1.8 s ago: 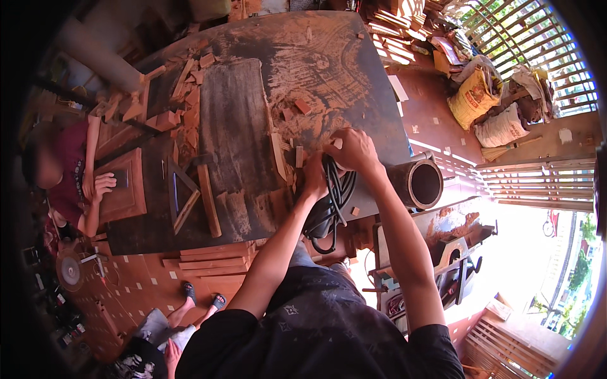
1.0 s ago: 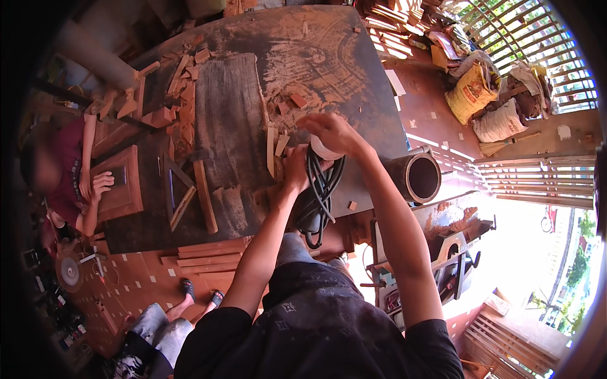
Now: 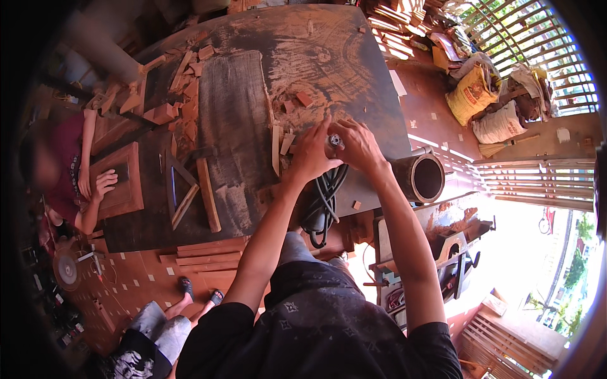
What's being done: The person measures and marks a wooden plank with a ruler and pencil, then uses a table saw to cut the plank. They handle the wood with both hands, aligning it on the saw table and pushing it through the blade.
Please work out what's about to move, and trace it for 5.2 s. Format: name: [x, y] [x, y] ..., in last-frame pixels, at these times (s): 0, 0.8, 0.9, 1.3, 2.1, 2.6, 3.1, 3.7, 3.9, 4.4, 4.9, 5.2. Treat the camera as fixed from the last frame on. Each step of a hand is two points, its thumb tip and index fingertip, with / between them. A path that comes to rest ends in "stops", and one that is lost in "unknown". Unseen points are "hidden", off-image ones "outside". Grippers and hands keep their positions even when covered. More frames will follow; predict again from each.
pale dusty sanding disc: [335, 142] [331, 142] [330, 143] [334, 141] [319, 130] [328, 126] [319, 120] [334, 140] stops
reddish-brown sanding disc: hidden hidden hidden hidden [321, 132] [328, 131] [331, 142] [369, 144] [370, 145] [350, 145] [312, 140] [277, 165]
small metal lock nut: [335, 141] [333, 141] [333, 142] [352, 123] hidden hidden hidden [358, 178] [358, 178] [356, 176] stops
left hand: [341, 161]/[329, 116] [337, 161]/[327, 119] [336, 160]/[327, 119] [342, 156]/[331, 122] [299, 128]/[307, 127] [314, 132]/[323, 132] [302, 124]/[315, 120] [338, 154]/[330, 126] [341, 158]/[335, 127] [345, 149]/[338, 148] [300, 143]/[305, 150] [257, 175]/[265, 179]
right hand: [335, 145]/[332, 132] [338, 145]/[337, 138] [333, 144]/[332, 137] [352, 123]/[350, 121] [319, 127]/[320, 133] [330, 130]/[327, 130] [341, 142]/[334, 148] [375, 154]/[366, 155] [379, 154]/[369, 158] [367, 154]/[357, 158] [358, 179]/[361, 173] [356, 179]/[359, 175]

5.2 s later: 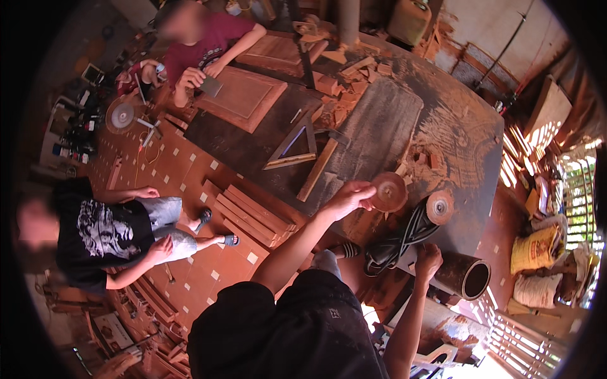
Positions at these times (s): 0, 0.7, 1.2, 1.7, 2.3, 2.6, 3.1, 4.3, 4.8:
reddish-brown sanding disc: [388, 191] [360, 197] [362, 199] [362, 199] [362, 199] [362, 199] [358, 200] hidden hidden
small metal lock nut: [427, 243] [433, 242] [438, 203] [436, 204] [436, 205] [436, 205] [436, 205] hidden hidden
left hand: [370, 186]/[371, 194] [355, 192]/[348, 181] [433, 219]/[439, 183] [430, 223]/[433, 184] [425, 224]/[425, 198] [427, 224]/[426, 199] [362, 214]/[363, 187] outside [321, 373]/[333, 364]
right hand: [423, 247]/[426, 246] [432, 239]/[434, 238] [438, 208]/[443, 201] [437, 209]/[438, 203] [441, 215]/[442, 211] [445, 211]/[449, 204] [440, 220]/[446, 211] [286, 361]/[288, 361] [226, 329]/[232, 324]

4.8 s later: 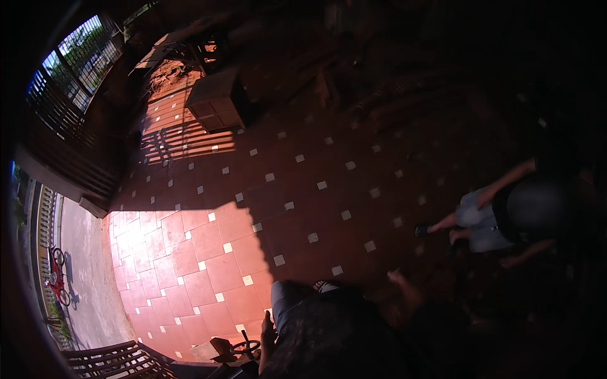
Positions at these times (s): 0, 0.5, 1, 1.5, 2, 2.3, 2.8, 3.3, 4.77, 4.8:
left hand: [267, 309]/[267, 315] [223, 262]/[232, 272] [225, 186]/[226, 189] [264, 159]/[261, 165] [297, 122]/[293, 127] [326, 82]/[325, 85] [345, 87]/[342, 91] [384, 81]/[378, 85] [419, 62]/[416, 63] [419, 62]/[416, 63]
right hand: [387, 265]/[384, 268] [306, 233]/[308, 237] [334, 259]/[336, 265] [356, 171]/[357, 176] [373, 164]/[372, 170] [379, 142]/[376, 148] [396, 136]/[394, 141] [429, 134]/[426, 138] [450, 96]/[448, 101] [451, 95]/[449, 100]

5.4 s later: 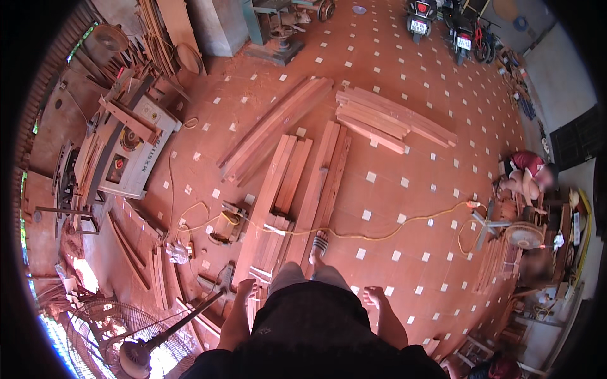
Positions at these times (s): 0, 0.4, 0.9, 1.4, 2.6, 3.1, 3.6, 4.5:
left hand: [256, 279]/[256, 281] [264, 238]/[262, 240] [263, 178]/[264, 184] [250, 174]/[256, 176] [228, 99]/[232, 105] [232, 103]/[238, 105] [178, 112]/[181, 117] [191, 94]/[196, 98]
right hand: [364, 288]/[362, 290] [379, 224]/[378, 224] [348, 142]/[350, 145] [306, 85]/[308, 84] [232, 55]/[234, 56] [181, 68]/[182, 70] [150, 77]/[151, 79] [142, 78]/[142, 80]

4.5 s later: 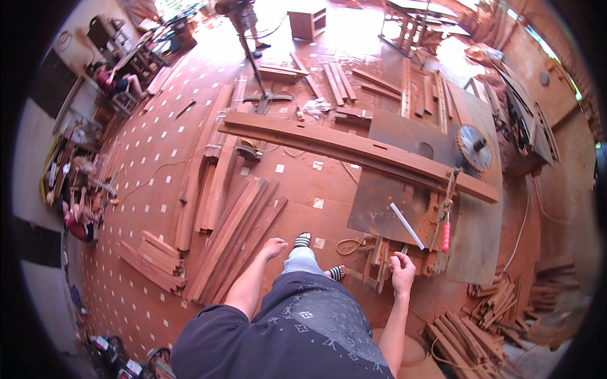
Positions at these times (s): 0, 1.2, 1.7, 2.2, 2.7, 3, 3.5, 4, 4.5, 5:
left hand: [287, 246]/[284, 245] [247, 262]/[247, 268] [224, 260]/[227, 263] [234, 261]/[238, 265] [222, 245]/[225, 249] [217, 249]/[219, 250] [227, 220]/[228, 222] [229, 214]/[228, 218] [231, 242]/[225, 239] [238, 199]/[239, 202]
right hand: [394, 257]/[394, 254] [341, 233]/[342, 231] [319, 239]/[321, 238] [342, 255]/[342, 257] [336, 248]/[335, 250] [332, 257]/[332, 260] [335, 243]/[332, 245] [328, 214]/[327, 216] [320, 178]/[320, 180] [351, 194]/[353, 196]

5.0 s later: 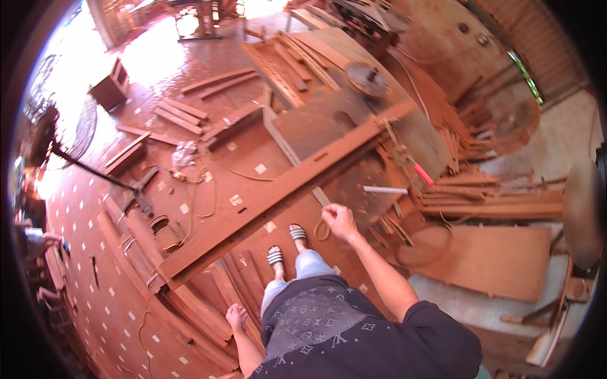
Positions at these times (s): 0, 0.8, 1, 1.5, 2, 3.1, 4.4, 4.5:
white ruler-like strip: [385, 189] [383, 190] [383, 189] [381, 192] [379, 185] [292, 129] [360, 162] [363, 175]
left hand: [236, 303]/[237, 303] [247, 304]/[248, 303] [250, 302]/[251, 302] [250, 296]/[251, 296] [256, 297]/[257, 298] [276, 317]/[278, 319] [255, 300]/[256, 300] [248, 296]/[248, 297]
right hand: [324, 212]/[324, 211] [385, 192]/[384, 183] [385, 192]/[383, 184] [385, 193]/[385, 188] [382, 184]/[383, 184] [291, 128]/[288, 129] [357, 164]/[357, 164] [360, 179]/[360, 178]

